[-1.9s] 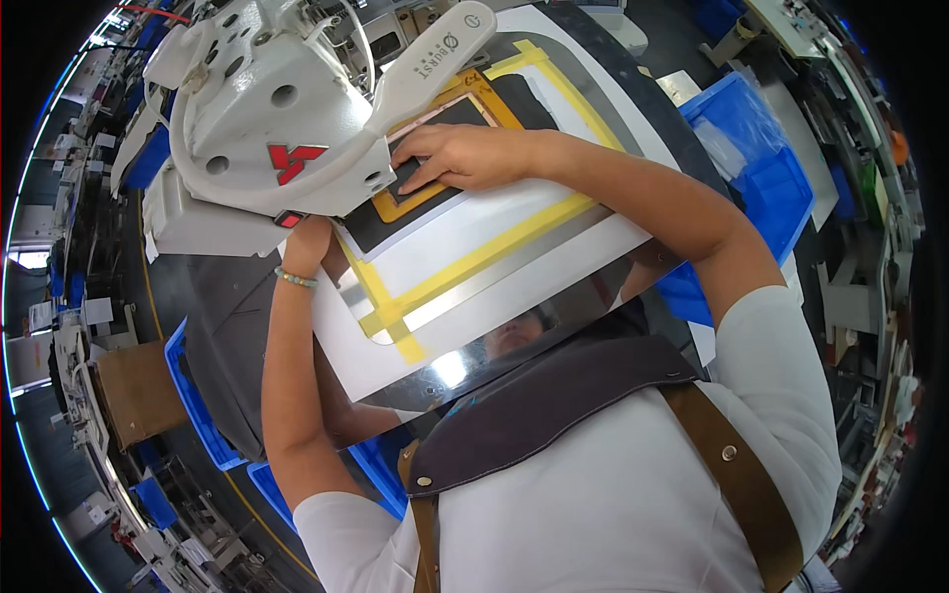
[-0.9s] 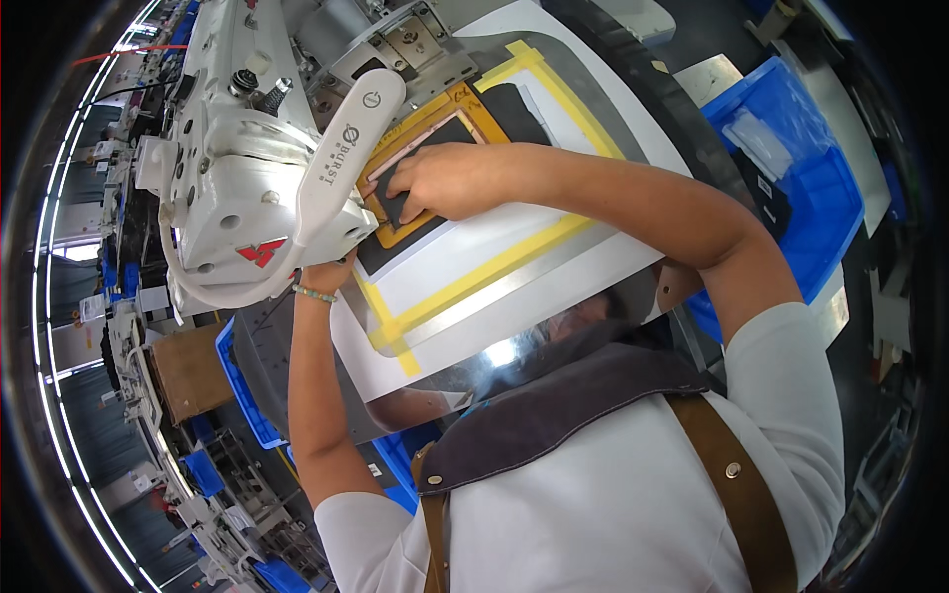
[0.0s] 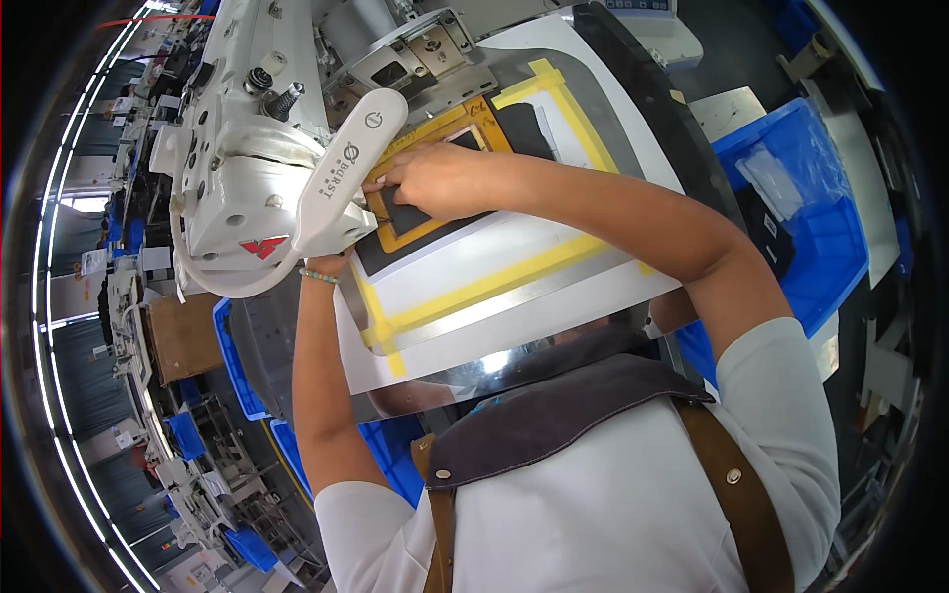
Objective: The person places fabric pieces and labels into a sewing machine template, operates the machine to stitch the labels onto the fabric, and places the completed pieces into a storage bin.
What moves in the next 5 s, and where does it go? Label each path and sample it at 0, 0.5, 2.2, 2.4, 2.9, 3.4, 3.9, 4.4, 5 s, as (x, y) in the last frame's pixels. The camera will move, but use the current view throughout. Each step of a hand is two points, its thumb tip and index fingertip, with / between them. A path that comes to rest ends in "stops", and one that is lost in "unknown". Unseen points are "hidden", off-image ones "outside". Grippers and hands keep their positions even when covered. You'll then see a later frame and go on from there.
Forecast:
black fabric piece with label patch: (427, 200) (434, 234) (451, 212) (446, 215) (419, 228) (414, 237) stops
left hand: (368, 207)/(372, 189) (336, 245)/(342, 232) (480, 267)/(475, 221) (485, 263)/(475, 215) (479, 259)/(468, 222) (473, 253)/(460, 217) (448, 270)/(452, 240) (449, 279)/(458, 254) (443, 272)/(456, 247)
right hand: (425, 206)/(410, 204) (437, 231)/(419, 232) (511, 218)/(488, 190) (506, 220)/(485, 197) (481, 231)/(474, 213) (476, 232)/(470, 218) (507, 263)/(485, 258) (500, 271)/(483, 262) (497, 271)/(486, 264)

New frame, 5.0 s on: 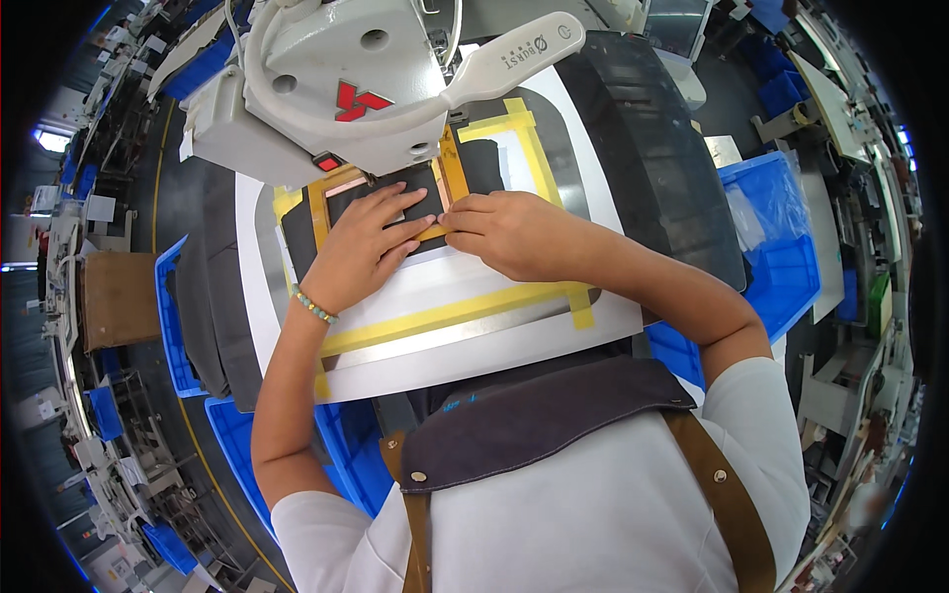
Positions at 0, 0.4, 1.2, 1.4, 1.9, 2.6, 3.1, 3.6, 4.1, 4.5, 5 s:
black fabric piece with label patch: (391, 202) (393, 200) (394, 183) (391, 189) (368, 195) (463, 151) (485, 138) (489, 123) (209, 401) (278, 468) (275, 440)
left hand: (411, 244)/(430, 219) (408, 236)/(426, 214) (369, 212)/(378, 190) (361, 220)/(368, 197) (285, 206)/(274, 193) (367, 184)/(343, 179) (389, 162)/(381, 154) (399, 152)/(398, 150) (233, 394)/(226, 399) (249, 461)/(245, 449) (265, 494)/(269, 503)
right hand: (474, 249)/(463, 240) (490, 242)/(472, 236) (484, 207)/(469, 203) (487, 209)/(468, 204) (501, 184)/(483, 175) (517, 202)/(504, 187) (516, 218)/(496, 201) (516, 203)/(500, 189) (520, 210)/(497, 196) (520, 212)/(495, 197) (513, 214)/(489, 197)

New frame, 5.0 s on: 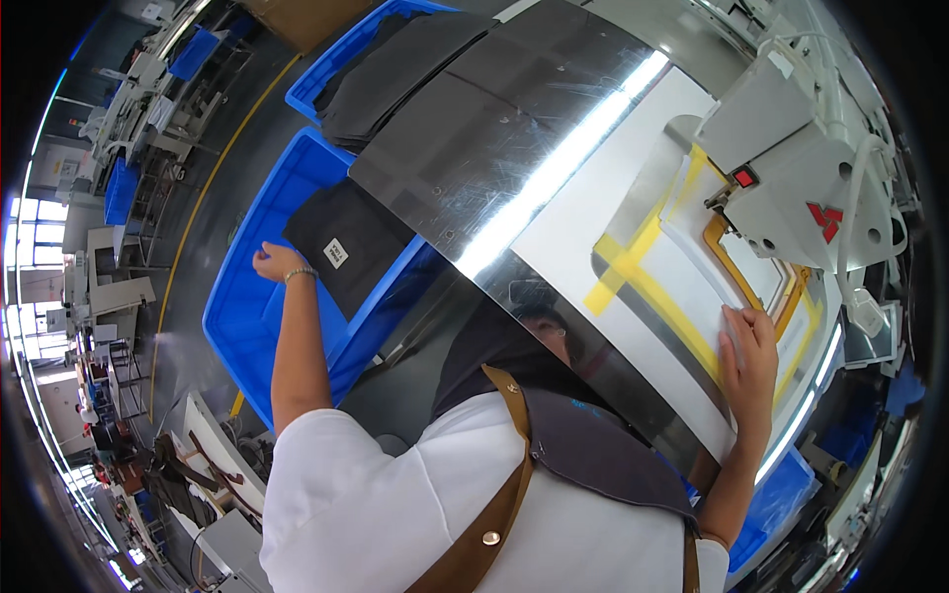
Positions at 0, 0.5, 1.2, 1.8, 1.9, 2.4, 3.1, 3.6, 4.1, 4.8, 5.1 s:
left hand: (263, 244)/(256, 254) (327, 214)/(299, 250) (686, 311)/(710, 291) (656, 272)/(657, 256) (664, 275)/(664, 261) (668, 273)/(690, 234) unknown
right hand: (731, 338)/(734, 312) (726, 345)/(731, 321) (717, 343)/(730, 328) (697, 311)/(707, 289) (704, 307)/(711, 287) (757, 273)/(751, 271) (761, 295)/(768, 278) (761, 313)/(768, 297) (769, 312)/(766, 317) (820, 326)/(814, 319) (811, 341)/(807, 332)

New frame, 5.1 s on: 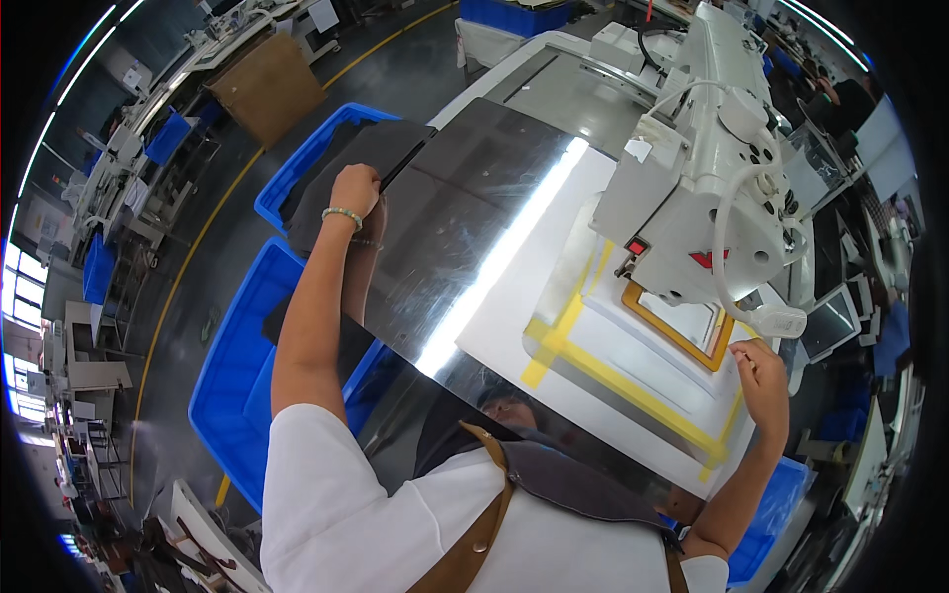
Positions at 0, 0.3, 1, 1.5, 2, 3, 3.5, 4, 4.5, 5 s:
black fabric piece: (363, 170) (367, 165) (517, 243) (518, 244) (592, 277) (668, 307) stops
left hand: (378, 183)/(377, 182) (360, 181)/(360, 182) (481, 298)/(499, 285) (422, 260)/(435, 252) (486, 268)/(507, 264) (558, 308)/(586, 296) (554, 307)/(583, 298) (549, 290)/(575, 279) (553, 289)/(577, 275) (552, 280)/(570, 269)
right hand: (744, 354)/(739, 348) (744, 366)/(740, 361) (582, 326)/(580, 308) (570, 323)/(573, 315) (648, 356)/(653, 354) (704, 404)/(710, 389) (700, 408)/(709, 396) (775, 465)/(774, 467) (723, 514)/(724, 518) (707, 503)/(705, 502)

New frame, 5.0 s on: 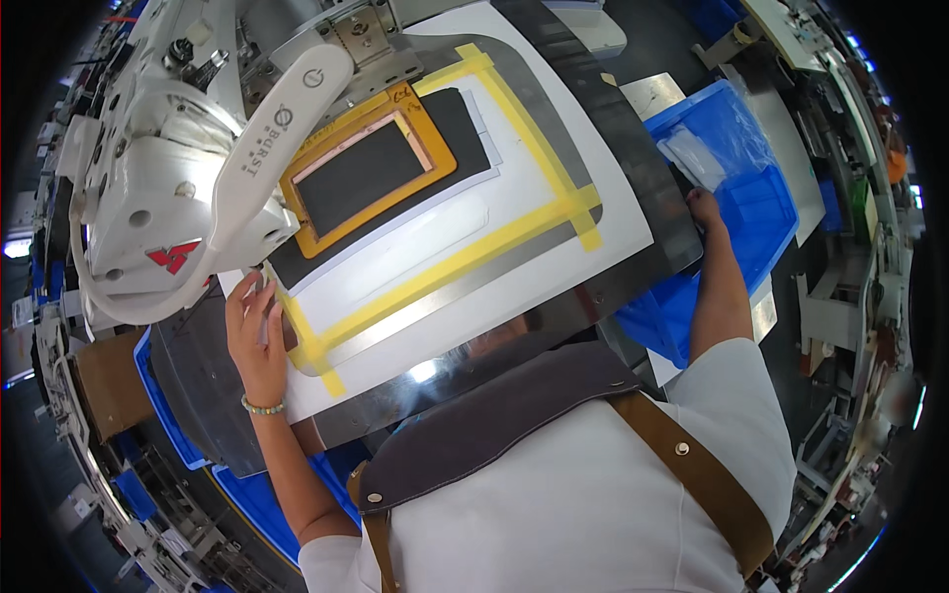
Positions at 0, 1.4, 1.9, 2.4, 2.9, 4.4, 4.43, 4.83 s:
small black patch with white label: hidden (580, 287) (578, 278) (545, 220) (347, 184) (350, 168) stops
left hand: (274, 306)/(272, 281) (316, 316)/(307, 277) (304, 308)/(298, 269) (298, 304)/(292, 269) (300, 249)/(300, 227) (290, 221)/(291, 181) (291, 219)/(290, 178) (284, 214)/(277, 176)
right hand: (689, 198)/(688, 198) (503, 208)/(484, 168) (606, 242)/(581, 215) (561, 222)/(560, 209) (367, 169)/(362, 168) (353, 215)/(329, 225) (353, 214)/(329, 223) (350, 207)/(329, 216)

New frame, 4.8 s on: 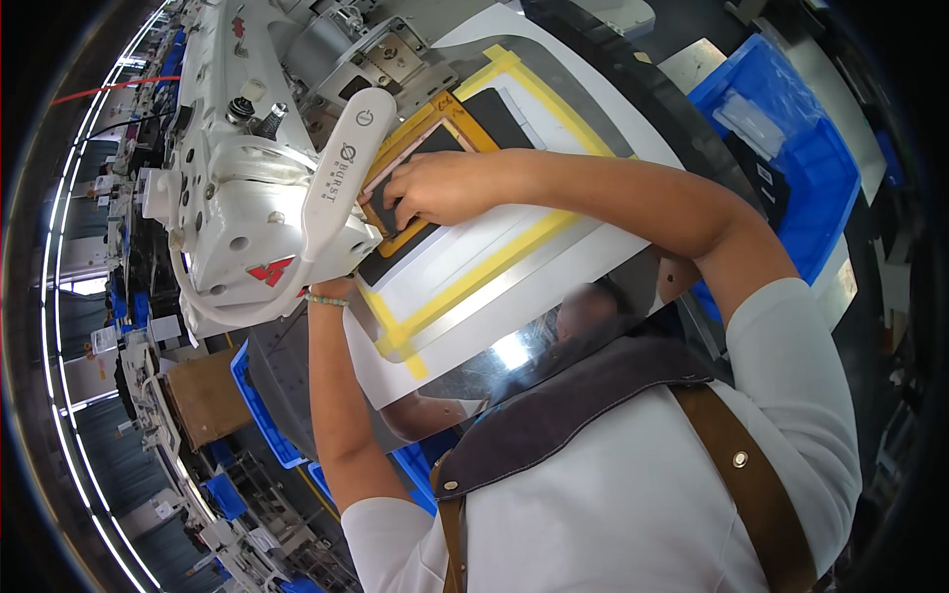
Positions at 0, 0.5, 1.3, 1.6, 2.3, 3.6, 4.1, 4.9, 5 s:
black fabric piece: (437, 178) (437, 178) (462, 230) (459, 227) (454, 232) (451, 241) (451, 240) (449, 235) (447, 232)
small black patch with white label: (418, 178) (426, 209) (449, 231) (450, 227) (452, 229) (443, 237) stops
left hand: (363, 232)/(350, 199) (341, 254)/(331, 232) (406, 292)/(405, 274) (483, 247)/(476, 213) (476, 268)/(466, 227) (486, 253)/(474, 222) (467, 245)/(467, 219) stops
right hand: (424, 219)/(405, 229) (427, 227)/(405, 232) (498, 225)/(480, 195) (501, 230)/(484, 193) (510, 224)/(492, 195) (504, 212)/(487, 205) (510, 200)/(484, 199) (529, 244)/(503, 242) (528, 245)/(502, 243)

